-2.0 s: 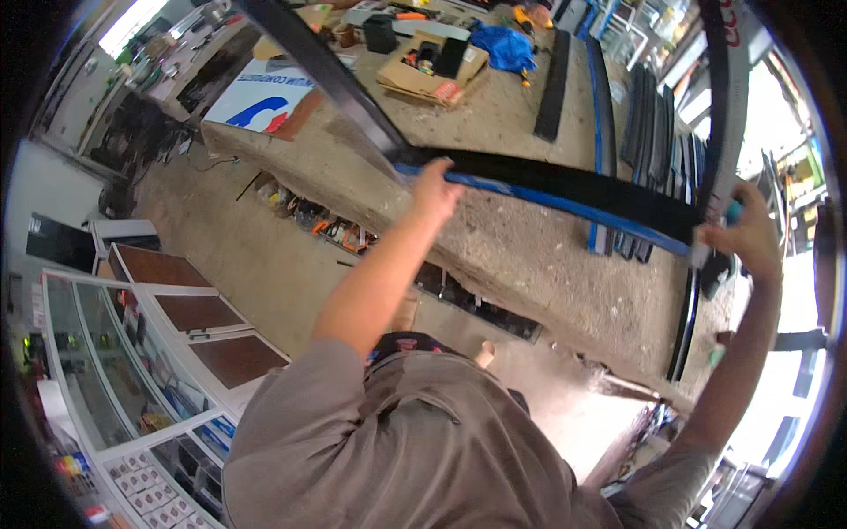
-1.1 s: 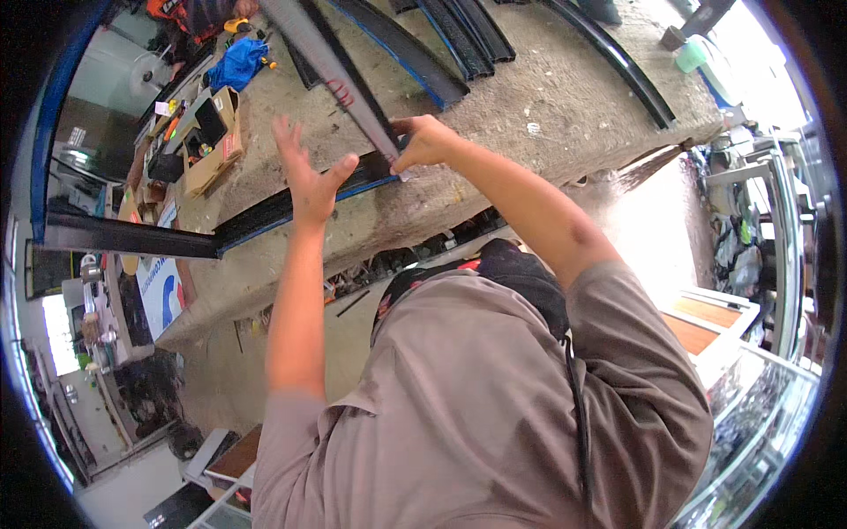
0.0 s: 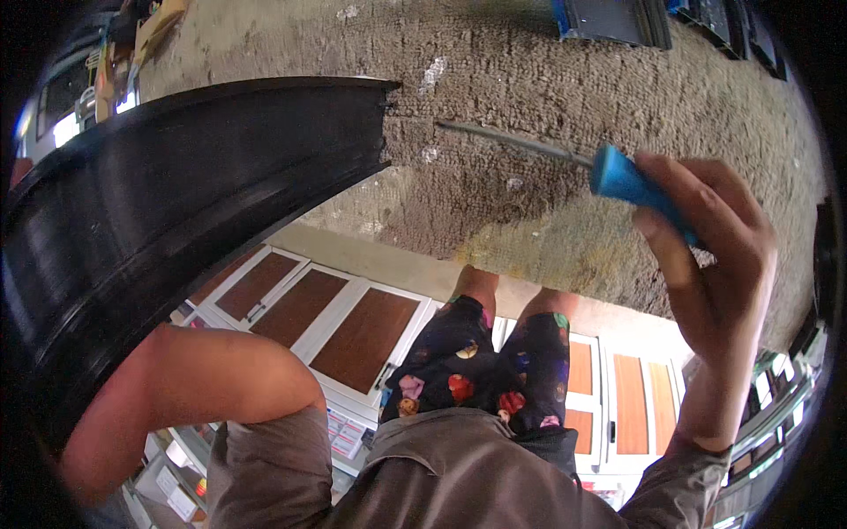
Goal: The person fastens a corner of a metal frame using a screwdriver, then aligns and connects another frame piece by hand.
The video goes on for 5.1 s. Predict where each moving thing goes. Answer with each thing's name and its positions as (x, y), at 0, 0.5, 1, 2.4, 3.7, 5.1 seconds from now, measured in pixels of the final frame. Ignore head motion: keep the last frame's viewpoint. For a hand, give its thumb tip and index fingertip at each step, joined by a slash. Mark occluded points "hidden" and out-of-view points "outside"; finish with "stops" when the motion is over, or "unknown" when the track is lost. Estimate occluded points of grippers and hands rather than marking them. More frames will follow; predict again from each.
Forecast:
black metal frame with blue and white film: hidden hidden (146, 205) (345, 334) (365, 382) (366, 368)
blue-handled screwdriver: (602, 169) (548, 112) (542, 119) (552, 279) (527, 326) (513, 334)
right hand: (649, 226)/(644, 163) (609, 145)/(583, 85) (610, 156)/(590, 101) (570, 320)/(581, 294) (539, 355)/(557, 330) (526, 383)/(531, 335)

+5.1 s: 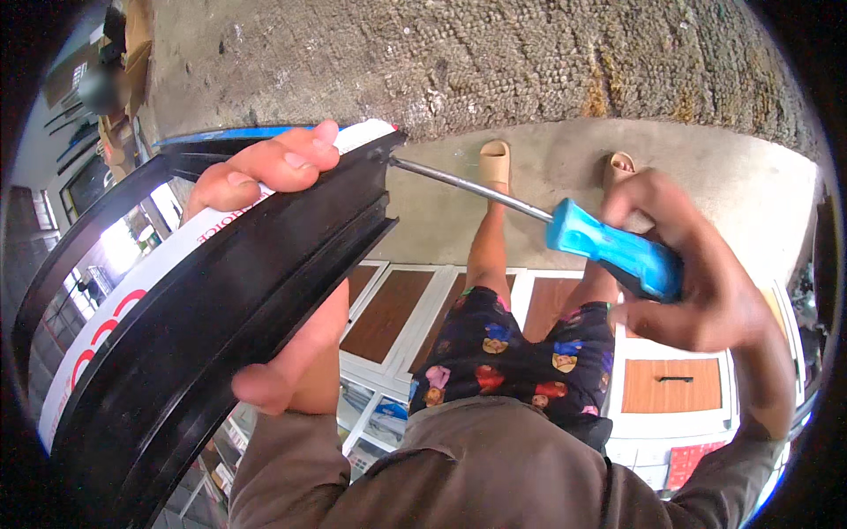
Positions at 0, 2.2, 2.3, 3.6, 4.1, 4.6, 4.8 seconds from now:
black metal frame with blue and white film: (218, 291) (269, 138) (274, 134) (280, 131) (275, 143) (285, 152) (307, 132)
blue-handled screwdriver: (562, 225) (582, 233) (582, 233) (588, 307) (590, 297) (604, 298) (602, 290)
left hand: (253, 437)/(234, 185) (336, 443)/(221, 236) (333, 443)/(223, 236) (331, 365)/(250, 273) (294, 360)/(237, 289) (356, 463)/(216, 314) (342, 401)/(230, 263)
right hand: (612, 311)/(596, 220) (639, 224)/(612, 236) (636, 234)/(611, 243) (635, 357)/(617, 279) (638, 313)/(605, 277) (637, 324)/(656, 271) (643, 307)/(627, 280)

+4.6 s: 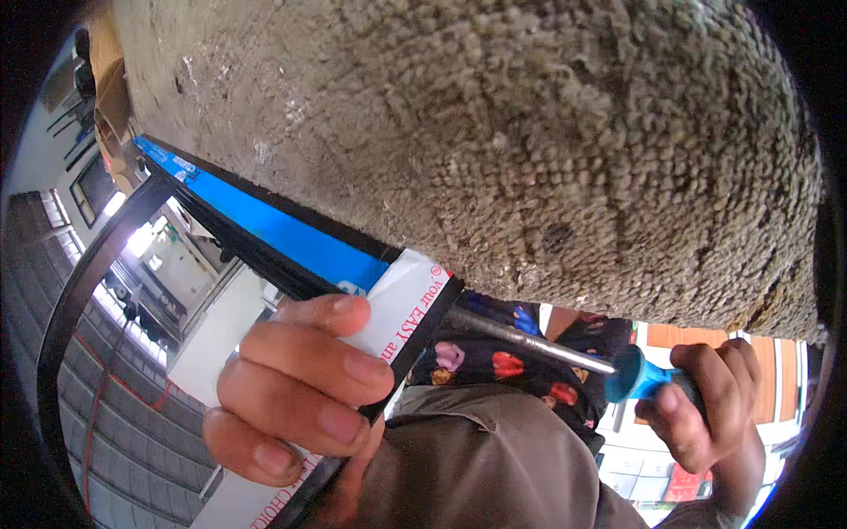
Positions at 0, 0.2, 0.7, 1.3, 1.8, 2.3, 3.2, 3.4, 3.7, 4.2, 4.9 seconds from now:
black metal frame with blue and white film: (285, 251) (307, 251) (298, 258) (285, 267) (292, 263) (285, 262) (268, 255) (272, 242) (257, 251) (301, 454) (281, 427)
blue-handled screwdriver: (618, 373) (618, 363) (618, 356) (633, 366) (583, 364) (608, 375) (592, 354) (600, 361) (585, 359) (598, 323) (611, 308)
left hand: outside/(266, 456) (386, 513)/(270, 437) outside/(252, 460) outside/(256, 461) outside/(253, 464) (362, 519)/(263, 446) (409, 476)/(256, 433) (387, 483)/(245, 430) (400, 497)/(268, 455) (377, 491)/(284, 405) (454, 326)/(475, 263)
right hand: (645, 389)/(669, 373) (650, 395)/(643, 346) (642, 382)/(666, 343) (682, 424)/(724, 355) (648, 369)/(606, 391) (652, 368)/(652, 341) (645, 408)/(646, 368) (636, 400)/(623, 383) (614, 395)/(612, 335) (642, 384)/(656, 334) (637, 345)/(648, 292)

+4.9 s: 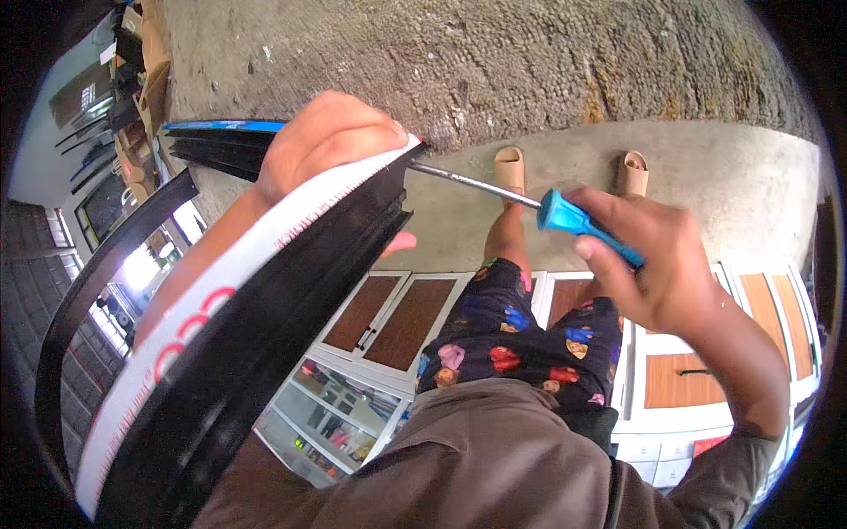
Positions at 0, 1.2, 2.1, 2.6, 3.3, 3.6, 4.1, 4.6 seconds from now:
black metal frame with blue and white film: (258, 298) (262, 272) (272, 282) (273, 267) (285, 248) (272, 246) (286, 263) (277, 244)
blue-handled screwdriver: (548, 209) (533, 193) (544, 198) (535, 199) (529, 201) (525, 197) (534, 198) (518, 191)
left hand: (413, 233)/(407, 140) (397, 212)/(388, 131) (408, 220)/(398, 134) (396, 220)/(386, 134) (399, 217)/(390, 129) (400, 212)/(389, 126) (394, 217)/(388, 129) (384, 207)/(372, 122)
right hand: (585, 244)/(577, 189) (574, 233)/(557, 169) (578, 207)/(562, 234) (573, 229)/(554, 177) (578, 249)/(571, 190) (565, 205)/(560, 224) (559, 206)/(548, 214) (569, 229)/(542, 173)

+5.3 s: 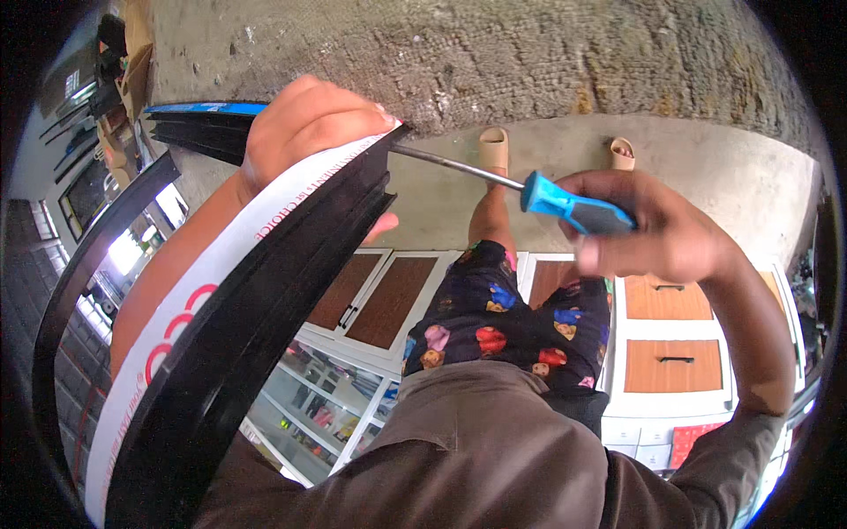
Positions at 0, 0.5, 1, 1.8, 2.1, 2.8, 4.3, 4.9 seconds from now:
black metal frame with blue and white film: (251, 284) (261, 288) (277, 290) (274, 284) (273, 283) (271, 283) (282, 294) (282, 300)
blue-handled screwdriver: (532, 192) (548, 204) (554, 217) (545, 217) (544, 223) (547, 226) (561, 221) (564, 223)
left hand: (398, 219)/(387, 126) (400, 219)/(390, 127) (399, 219)/(392, 128) (401, 225)/(393, 129) (398, 224)/(392, 128) (396, 221)/(393, 128) (404, 227)/(402, 133) (404, 224)/(401, 134)
right hand: (580, 236)/(559, 227) (587, 238)/(590, 193) (579, 209)/(583, 242) (594, 264)/(602, 194) (586, 273)/(604, 209) (600, 236)/(588, 248) (599, 252)/(584, 196) (597, 243)/(576, 207)

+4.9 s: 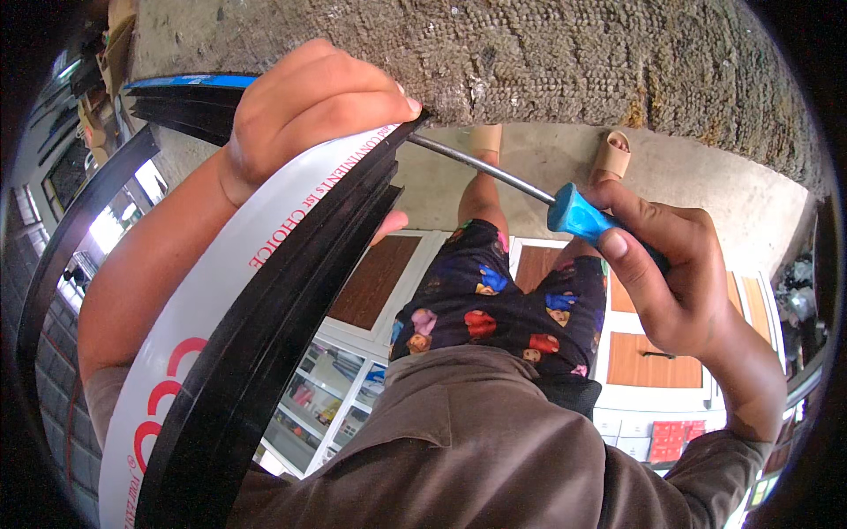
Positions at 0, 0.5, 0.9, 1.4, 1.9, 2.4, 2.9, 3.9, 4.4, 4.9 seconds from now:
black metal frame with blue and white film: (265, 291) (270, 287) (243, 290) (140, 215) (179, 126) (166, 143) (178, 131) (101, 201) (108, 194) (122, 182)
blue-handled screwdriver: (561, 209) (564, 211) (537, 162) outside outside stops
left hand: (401, 205)/(407, 104) (394, 203)/(406, 106) (391, 200)/(403, 118) (383, 178)/(378, 87) (381, 177)/(386, 39) (387, 151)/(376, 59) (392, 155)/(389, 59) (310, 166)/(258, 17) (309, 175)/(244, 49) (318, 187)/(243, 52)
right hand: (611, 238)/(588, 198) (608, 218)/(579, 228) (622, 220)/(597, 235) unknown

